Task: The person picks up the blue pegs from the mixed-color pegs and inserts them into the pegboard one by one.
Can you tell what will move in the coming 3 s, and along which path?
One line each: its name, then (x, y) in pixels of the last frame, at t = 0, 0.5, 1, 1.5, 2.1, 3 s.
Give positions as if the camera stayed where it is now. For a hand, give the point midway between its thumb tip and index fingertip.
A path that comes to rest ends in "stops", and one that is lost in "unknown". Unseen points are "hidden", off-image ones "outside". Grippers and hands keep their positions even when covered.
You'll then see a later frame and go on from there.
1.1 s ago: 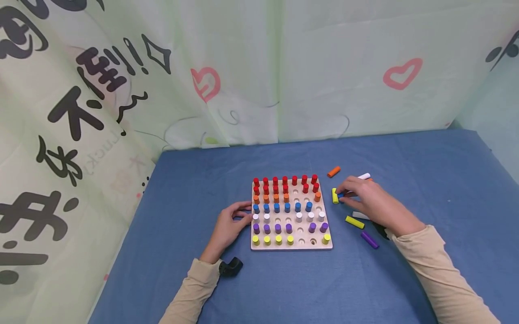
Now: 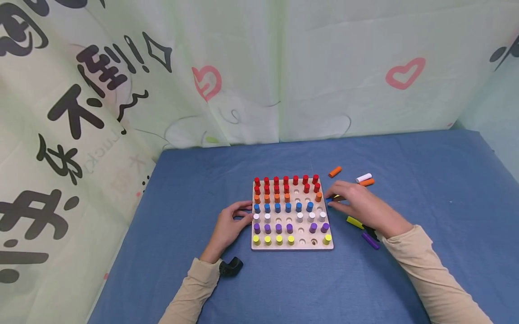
blue cylindrical peg: (329, 201) (324, 203) (321, 205) stops
right hand: (332, 202) (328, 205) stops

